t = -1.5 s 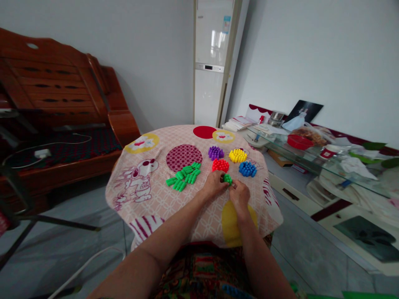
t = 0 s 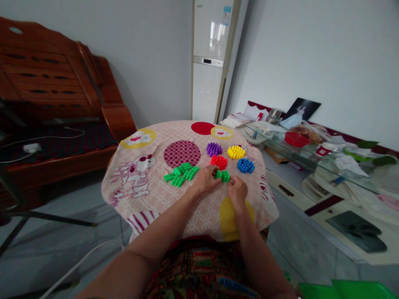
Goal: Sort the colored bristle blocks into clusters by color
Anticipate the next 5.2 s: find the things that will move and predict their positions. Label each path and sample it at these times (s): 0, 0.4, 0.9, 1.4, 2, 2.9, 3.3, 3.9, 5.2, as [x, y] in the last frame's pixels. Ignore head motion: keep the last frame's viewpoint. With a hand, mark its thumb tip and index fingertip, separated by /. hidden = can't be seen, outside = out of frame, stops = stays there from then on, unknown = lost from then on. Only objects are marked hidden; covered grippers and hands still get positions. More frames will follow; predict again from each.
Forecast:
left hand: [219, 179]/[220, 172] [222, 180]/[224, 174] [189, 167]/[188, 165] [200, 165]/[198, 161] [220, 182]/[220, 174] [186, 175]/[192, 170] [197, 174]/[201, 167] [214, 184]/[215, 175] [226, 181]/[228, 181]

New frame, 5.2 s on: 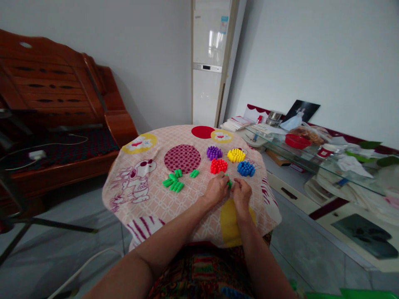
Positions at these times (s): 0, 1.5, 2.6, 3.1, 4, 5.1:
green plastic block: [195, 174] [195, 174] [195, 174] [195, 174] [195, 174] [206, 171]
left hand: [227, 185]/[228, 185] [209, 178]/[212, 178] [186, 170]/[186, 165] [183, 170]/[182, 171] [219, 189]/[220, 187] [203, 173]/[207, 170]

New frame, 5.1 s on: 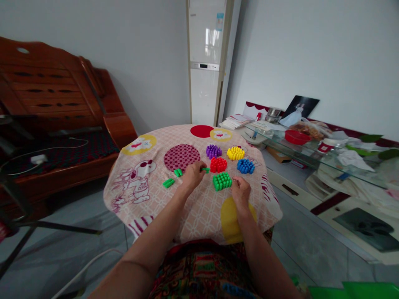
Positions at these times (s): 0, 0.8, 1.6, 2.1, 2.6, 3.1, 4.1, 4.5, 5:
green plastic block: [205, 169] [217, 173] hidden hidden hidden hidden hidden hidden hidden
green plastic block: [178, 173] [178, 173] [180, 172] [196, 171] [230, 185] hidden hidden hidden hidden
green plastic block: [168, 183] [168, 183] [168, 183] [168, 183] [168, 183] [168, 183] [203, 185] hidden hidden
left hand: [203, 172]/[206, 169] [215, 171]/[219, 171] [181, 174]/[181, 172] [195, 168]/[197, 167] [229, 186]/[230, 187] [212, 177]/[212, 175] [202, 186]/[202, 184] [219, 190]/[219, 188] [216, 189]/[210, 192]

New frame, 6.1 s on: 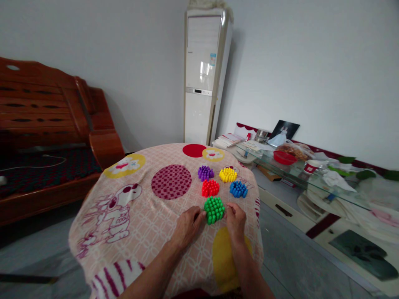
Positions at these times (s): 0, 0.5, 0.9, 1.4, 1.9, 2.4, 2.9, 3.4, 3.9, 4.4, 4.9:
cluster of green blocks: [214, 209] [214, 204] [199, 188] [170, 194] [170, 195] [166, 202] hidden hidden hidden hidden hidden
cluster of red blocks: [210, 189] [210, 189] [203, 180] [182, 180] [182, 180] [171, 187] hidden hidden hidden hidden hidden
cluster of blue blocks: [238, 189] [238, 189] [214, 194] [198, 205] [198, 205] [198, 205] hidden hidden hidden hidden hidden
cluster of yellow blocks: [228, 174] [228, 174] [228, 174] [228, 174] [209, 177] [179, 178] hidden hidden hidden hidden hidden
cluster of purple blocks: [206, 173] [206, 173] [206, 173] [206, 173] [196, 172] [188, 167] hidden hidden hidden hidden hidden
left hand: [204, 211]/[201, 220] [222, 229]/[229, 216] [198, 201]/[203, 192] [172, 173]/[170, 166] [175, 171]/[172, 167] [170, 161]/[172, 160] [206, 190]/[207, 183] [176, 185]/[181, 186] [160, 183]/[157, 178] [167, 185]/[165, 171] [171, 209]/[179, 183]
right hand: [229, 206]/[225, 203] [252, 192]/[252, 187] [215, 180]/[217, 178] [209, 166]/[209, 162] [206, 167]/[205, 170] [178, 177]/[172, 175] [192, 160]/[190, 161] [197, 163]/[195, 168] [204, 190]/[206, 186] [209, 207]/[207, 190] [181, 204]/[176, 189]

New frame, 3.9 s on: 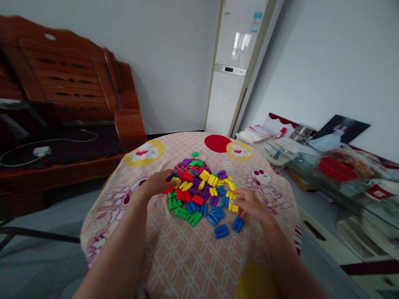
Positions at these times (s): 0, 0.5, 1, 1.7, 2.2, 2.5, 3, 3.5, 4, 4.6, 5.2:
purple plastic block: hidden hidden hidden hidden hidden hidden hidden [184, 161] [192, 151] [242, 161] [260, 171]
left hand: [178, 182]/[175, 173] [186, 188]/[185, 168] [188, 216]/[200, 185] [184, 161]/[187, 156] [179, 164]/[183, 159] [173, 168]/[177, 160] [181, 165]/[184, 165] [185, 166]/[186, 161] [189, 157]/[188, 152] [211, 164]/[211, 158] [189, 159]/[189, 158]
right hand: [229, 201]/[230, 192] [234, 227]/[232, 201] [200, 212]/[195, 193] [225, 167]/[222, 166] [221, 165]/[216, 166] [227, 166]/[224, 168] [226, 168]/[225, 169] [227, 168]/[224, 170] [225, 165]/[224, 167] [241, 163]/[240, 162] [262, 170]/[263, 166]

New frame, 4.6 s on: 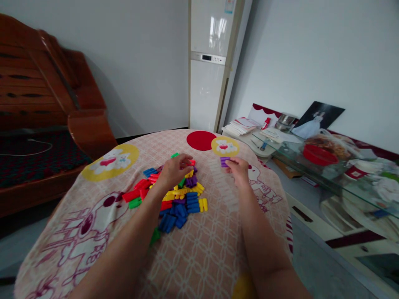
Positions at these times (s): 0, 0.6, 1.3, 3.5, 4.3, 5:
purple plastic block: [225, 162] [247, 168] stops
purple plastic block: hidden hidden hidden [193, 181] [196, 177] [206, 175]
left hand: [193, 168]/[193, 160] [166, 164]/[167, 162] [164, 177]/[167, 176] [183, 167]/[185, 165] [195, 178]/[196, 179] [202, 178]/[206, 174]
right hand: [226, 162]/[226, 160] [249, 165]/[250, 161] [222, 168]/[219, 170] unknown

